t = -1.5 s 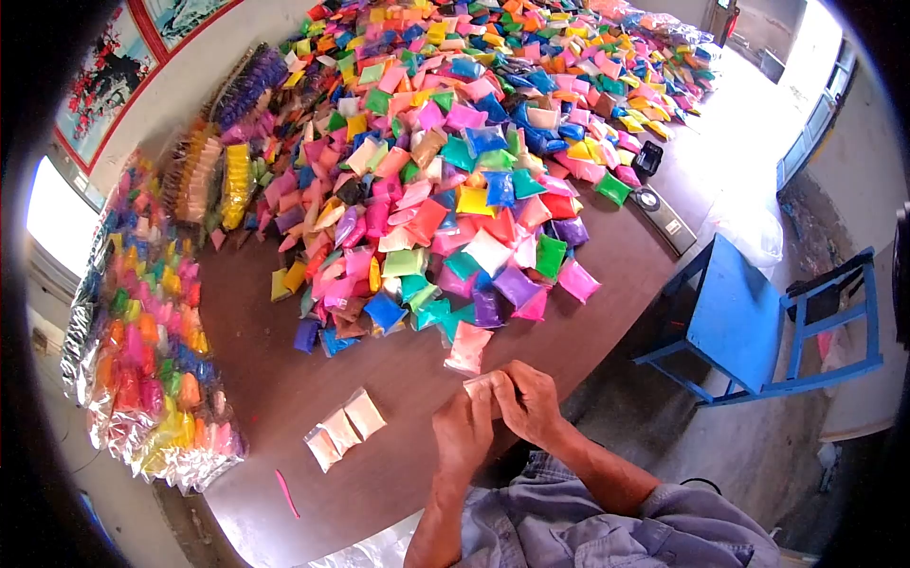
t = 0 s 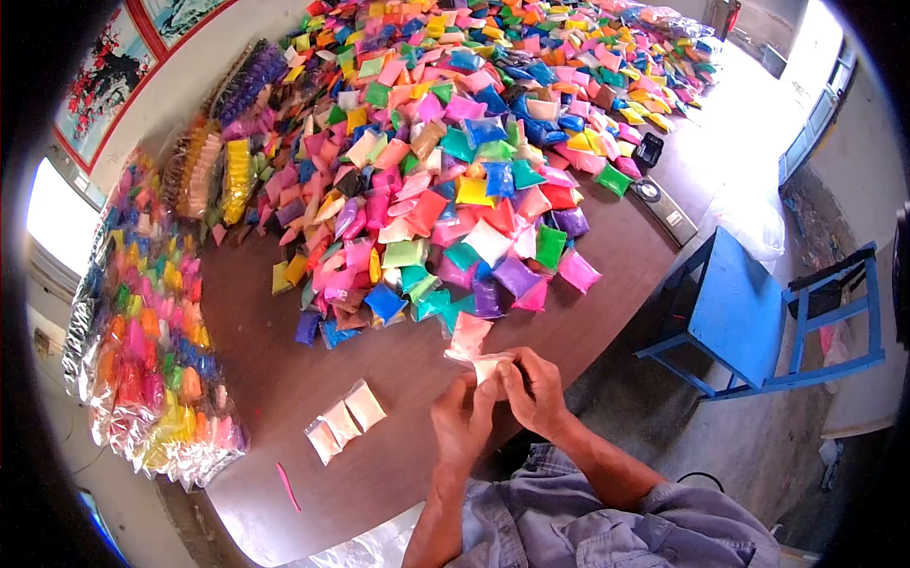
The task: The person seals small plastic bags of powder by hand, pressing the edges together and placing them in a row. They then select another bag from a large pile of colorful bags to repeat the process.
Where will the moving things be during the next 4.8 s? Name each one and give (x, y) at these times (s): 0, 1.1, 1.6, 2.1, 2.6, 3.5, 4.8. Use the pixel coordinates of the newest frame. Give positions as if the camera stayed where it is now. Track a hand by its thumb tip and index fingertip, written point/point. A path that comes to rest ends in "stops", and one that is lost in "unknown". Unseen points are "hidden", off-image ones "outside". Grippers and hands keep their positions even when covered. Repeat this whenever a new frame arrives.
small peach-colored plastic bag: (491, 371) (489, 397) (488, 397) (484, 399) (485, 399) (482, 385) (480, 371)
left hand: (490, 381)/(487, 381) (473, 379)/(474, 382) (467, 381)/(471, 382) (468, 381)/(470, 384) (468, 380)/(470, 382) (479, 381)/(474, 380) (480, 381)/(474, 392)
right hand: (503, 363)/(501, 360) (495, 371)/(497, 372) (492, 371)/(494, 373) (481, 373)/(487, 372) (486, 372)/(490, 370) (491, 365)/(493, 369) (493, 365)/(492, 366)

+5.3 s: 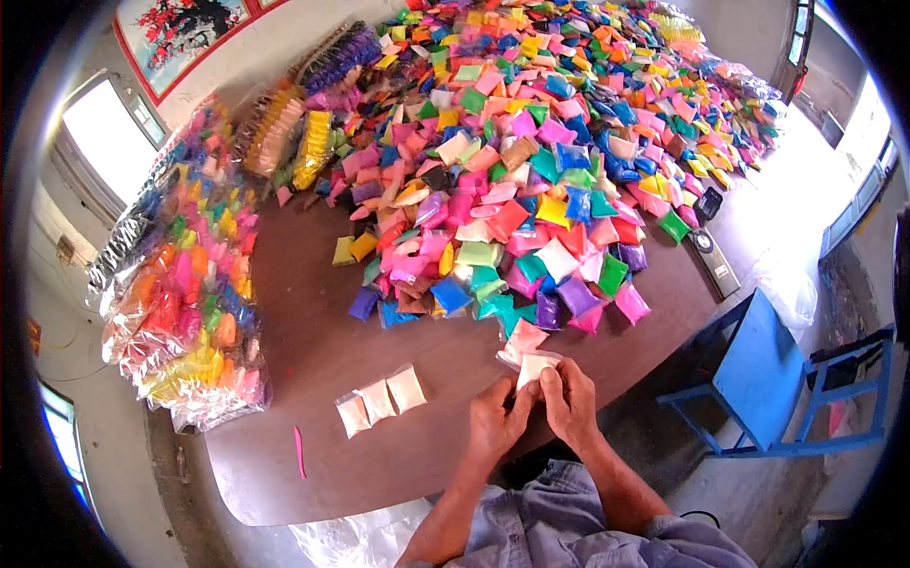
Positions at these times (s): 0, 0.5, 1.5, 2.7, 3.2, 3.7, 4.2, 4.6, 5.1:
small peach-colored plastic bag: (535, 371) (539, 368) (531, 376) (529, 400) (524, 405) (498, 425) (502, 419) stops
left hand: (532, 385)/(523, 384) (534, 384)/(523, 390) (522, 379)/(521, 385) (518, 382)/(521, 385) (511, 387)/(517, 387) (481, 418)/(486, 416) (496, 422)/(495, 429) (504, 423)/(496, 430) (509, 424)/(499, 430)
right hand: (550, 369)/(544, 374) (553, 368)/(551, 373) (540, 380)/(545, 379) (539, 384)/(540, 378) (534, 390)/(535, 384) (504, 408)/(505, 407) (515, 399)/(511, 403) stops

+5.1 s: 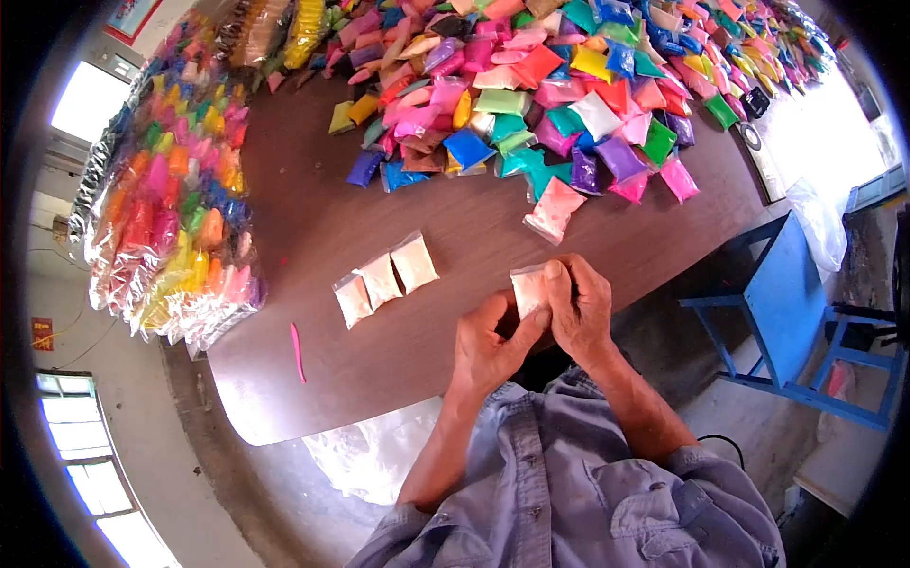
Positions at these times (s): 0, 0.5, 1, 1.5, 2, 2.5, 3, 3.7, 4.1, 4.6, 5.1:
small peach-colored plastic bag: (530, 291) (516, 284) (521, 277) (522, 275) (518, 287) (520, 298) (521, 309) (524, 308) (525, 302) (533, 290) (540, 293)
left hand: (541, 306)/(527, 314) (526, 304)/(518, 292) (526, 305)/(519, 293) (524, 302)/(516, 293) (511, 302)/(514, 299) (509, 299)/(513, 291) (508, 297)/(512, 291) (517, 303)/(517, 299) (529, 305)/(512, 318) (534, 309)/(523, 306) (543, 312)/(533, 299)
right hand: (550, 265)/(550, 277) (539, 271)/(536, 281) (537, 276)/(538, 279) (537, 277)/(537, 272) (532, 283)/(535, 278) (532, 289)/(537, 284) (531, 290)/(534, 286) (534, 289)/(536, 285) (542, 283)/(542, 282) (548, 269)/(548, 283) (558, 265)/(555, 281)

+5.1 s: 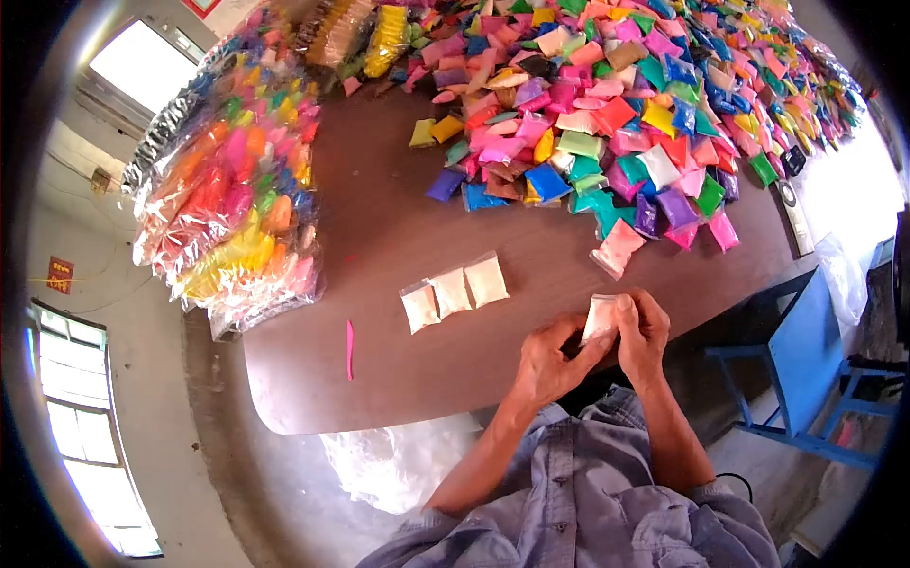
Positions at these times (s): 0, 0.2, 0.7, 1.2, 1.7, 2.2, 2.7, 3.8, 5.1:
small peach-colored plastic bag: (601, 319) (596, 315) (593, 316) (586, 319) (583, 321) (584, 323) (589, 331) (590, 324) (589, 318)
left hand: (604, 336)/(595, 324) (593, 332)/(587, 323) (589, 330)/(585, 327) (580, 325)/(580, 322) (572, 319)/(576, 316) (577, 318)/(579, 311) (577, 319)/(577, 315) (588, 323)/(577, 339) (598, 329)/(591, 323)
right hand: (620, 296)/(615, 311) (617, 297)/(610, 307) (613, 305)/(611, 303) (601, 313)/(601, 307) (593, 320)/(598, 315) (590, 323)/(596, 317) (597, 319)/(598, 313) (613, 302)/(607, 309) (612, 303)/(607, 315)

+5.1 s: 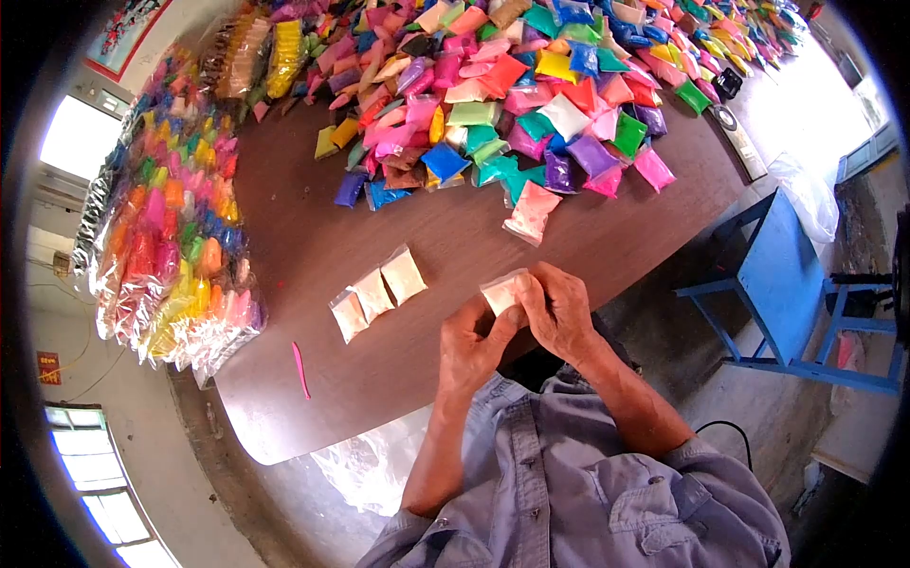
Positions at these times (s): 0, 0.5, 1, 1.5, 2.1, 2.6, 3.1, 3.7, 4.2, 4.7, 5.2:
small peach-colored plastic bag: (505, 295) (508, 290) (510, 288) (510, 296) (507, 309) (512, 308) (526, 286) (519, 294) (527, 295) stops
thin pink plastic tool: (300, 369) (300, 369) (300, 369) (300, 369) (300, 369) (300, 369) (300, 369) (297, 358) (297, 360) (380, 334) (503, 294)
left hand: (516, 305)/(511, 299) (520, 307)/(512, 313) (519, 310)/(512, 309) (505, 304)/(498, 318) (495, 302)/(501, 306) (485, 303)/(492, 299) (329, 354)/(330, 355) (296, 366)/(294, 367) (298, 371)/(296, 373) (374, 347)/(374, 350) (498, 306)/(493, 300)
right hand: (524, 275)/(527, 288) (523, 271)/(527, 287) (530, 268)/(529, 284) (524, 279)/(527, 287) (518, 286)/(522, 286) (520, 285)/(524, 284) (520, 292)/(531, 288) (534, 309)/(538, 296) (542, 317)/(546, 297) (540, 326)/(541, 303) (538, 325)/(542, 302)

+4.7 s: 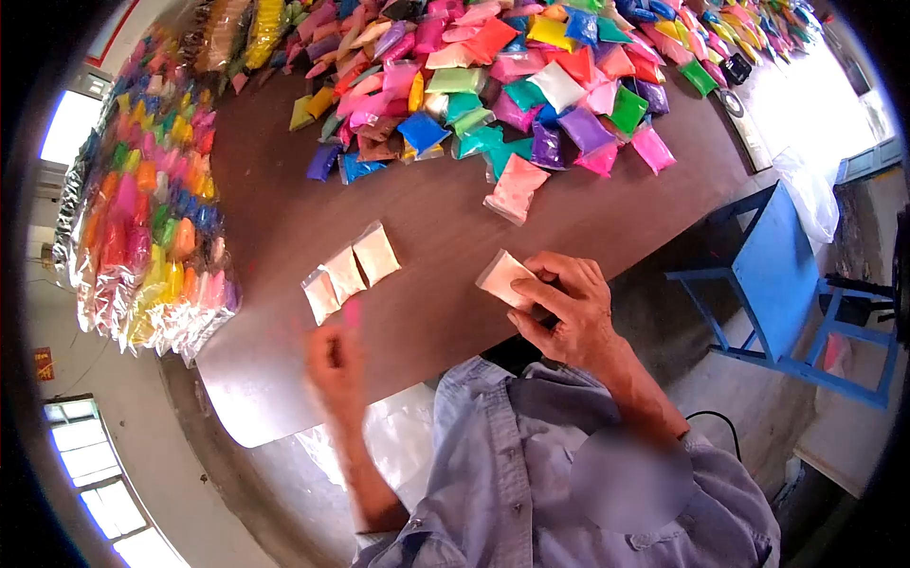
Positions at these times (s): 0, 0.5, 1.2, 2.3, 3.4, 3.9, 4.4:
thin pink plastic tool: (351, 318) (482, 277) (499, 255) (498, 282) (493, 283) (488, 282) (487, 294)
left hand: (345, 332)/(345, 335) (476, 290)/(470, 284) (486, 263)/(481, 258) (485, 291)/(480, 288) (482, 292)/(475, 289) (479, 291)/(473, 287) (473, 304)/(467, 301)
right hand: (520, 314)/(521, 291) (519, 313)/(523, 290) (520, 308)/(523, 290) (521, 300)/(528, 289) (525, 302)/(529, 285) (515, 302)/(527, 275) (522, 291)/(522, 272)

